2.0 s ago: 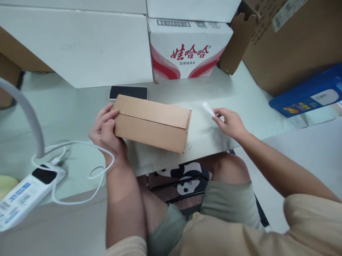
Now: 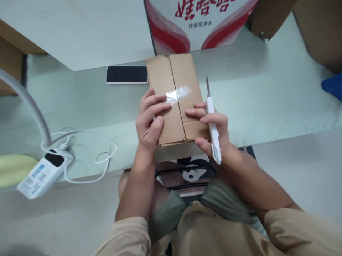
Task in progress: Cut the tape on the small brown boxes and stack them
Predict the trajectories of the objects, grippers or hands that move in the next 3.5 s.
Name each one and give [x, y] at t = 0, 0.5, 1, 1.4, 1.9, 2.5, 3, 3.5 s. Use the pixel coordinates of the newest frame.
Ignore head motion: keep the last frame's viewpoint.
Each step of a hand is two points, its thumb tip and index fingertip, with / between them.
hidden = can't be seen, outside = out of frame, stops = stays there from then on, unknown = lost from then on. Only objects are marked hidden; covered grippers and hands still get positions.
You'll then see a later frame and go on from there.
small brown cardboard box: [175, 100] [176, 105] [172, 106] [174, 103] [182, 101] [183, 104] [161, 100] [182, 93]
white utility knife: [213, 124] [233, 128] [209, 135] [208, 133] [206, 137] [273, 130] [213, 108] hidden
left hand: [159, 119]/[166, 109] [165, 128]/[178, 115] [168, 131]/[179, 117] [169, 128]/[177, 115] [172, 128]/[178, 116] [173, 129]/[174, 119] [145, 128]/[149, 119] [142, 112]/[145, 104]
right hand: [195, 143]/[196, 122] [214, 134]/[211, 118] [192, 132]/[180, 114] [192, 126]/[184, 115] [198, 129]/[188, 117] [316, 163]/[273, 120] [213, 116]/[212, 103] [205, 126]/[208, 120]

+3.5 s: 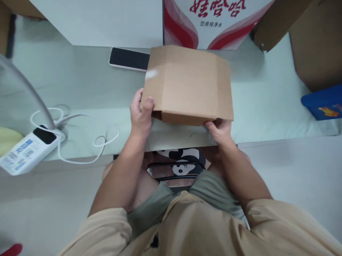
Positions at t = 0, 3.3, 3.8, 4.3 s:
small brown cardboard box: [188, 85] hidden outside [149, 33]
left hand: [150, 96]/[150, 91] [140, 92]/[143, 87] [150, 91]/[155, 92] [145, 94]/[151, 97]
right hand: [204, 120]/[206, 116] [325, 111]/[322, 119] [277, 36]/[282, 27] [258, 49]/[261, 46]

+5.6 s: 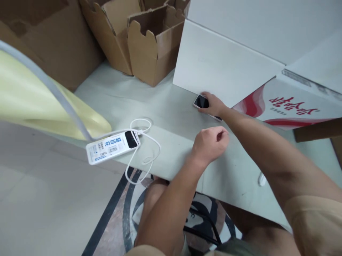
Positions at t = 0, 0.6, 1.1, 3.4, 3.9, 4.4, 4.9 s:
small brown cardboard box: [157, 46] [152, 50] [231, 134] [222, 103] [252, 141] [253, 141] [254, 144]
white utility knife: [262, 178] [262, 178] [262, 178] [262, 178] [262, 178] [262, 178] [273, 162]
left hand: [224, 136]/[227, 140] [205, 122]/[209, 127] [186, 117]/[180, 100] [238, 127]/[229, 128] [244, 144]/[234, 159] [284, 171]/[287, 160] [283, 167]/[289, 160]
right hand: [199, 111]/[201, 93] [153, 54]/[147, 34] [267, 142]/[259, 141] [317, 196]/[314, 164] [321, 194]/[321, 175] [314, 191]/[298, 178] [267, 171]/[260, 161]

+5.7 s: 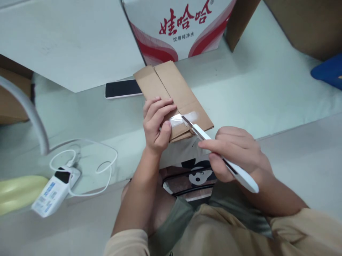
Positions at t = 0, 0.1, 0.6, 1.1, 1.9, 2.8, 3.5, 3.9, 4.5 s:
small brown cardboard box: [172, 101] [173, 101] [173, 100] [172, 101] [173, 100] [173, 99] [160, 101] [168, 92] [184, 88]
white utility knife: [222, 155] [219, 155] [206, 154] [212, 165] [204, 152] [252, 130] [214, 104] [218, 98] [218, 98]
left hand: [170, 123]/[177, 108] [170, 122]/[177, 109] [169, 122]/[177, 109] [167, 122]/[175, 110] [167, 121]/[175, 111] [165, 122]/[172, 110] [137, 124]/[147, 112] [151, 122]/[150, 109] [153, 114]/[150, 103]
right hand: [208, 151]/[198, 151] [208, 150]/[197, 151] [199, 145]/[189, 147] [204, 160]/[193, 159] [197, 144]/[186, 145] [228, 125]/[225, 112] [199, 125]/[201, 120] [197, 118]/[203, 106] [204, 109]/[234, 80]

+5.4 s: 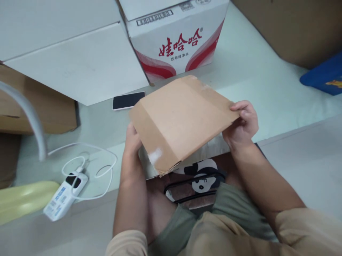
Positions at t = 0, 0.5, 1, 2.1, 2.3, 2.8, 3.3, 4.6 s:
small brown cardboard box: [182, 122] [172, 118] [176, 102] [173, 114] [171, 103] [184, 101] [181, 121] [201, 42]
right hand: [247, 105]/[222, 100] [233, 99]/[225, 92] [207, 109]/[209, 96] [214, 106]/[220, 104] [226, 99]/[215, 94] [215, 111]/[216, 102] [212, 113]/[211, 115] unknown

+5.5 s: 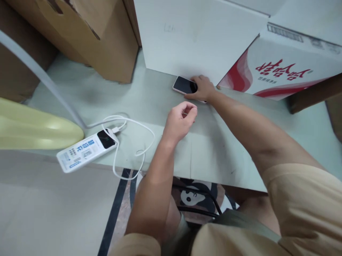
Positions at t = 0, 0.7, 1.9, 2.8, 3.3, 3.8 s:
small brown cardboard box: [107, 41] [107, 41] [240, 134] [243, 140] [257, 107] [244, 119]
left hand: [195, 108]/[197, 112] [179, 105]/[181, 110] [217, 117]/[216, 118] [236, 116]/[237, 116] [225, 115]/[228, 125] [231, 122]/[228, 114]
right hand: [185, 98]/[190, 81] [177, 94]/[182, 73] [272, 145]/[315, 133] [309, 160]/[300, 137] [284, 161]/[288, 130] [285, 157]/[265, 142]

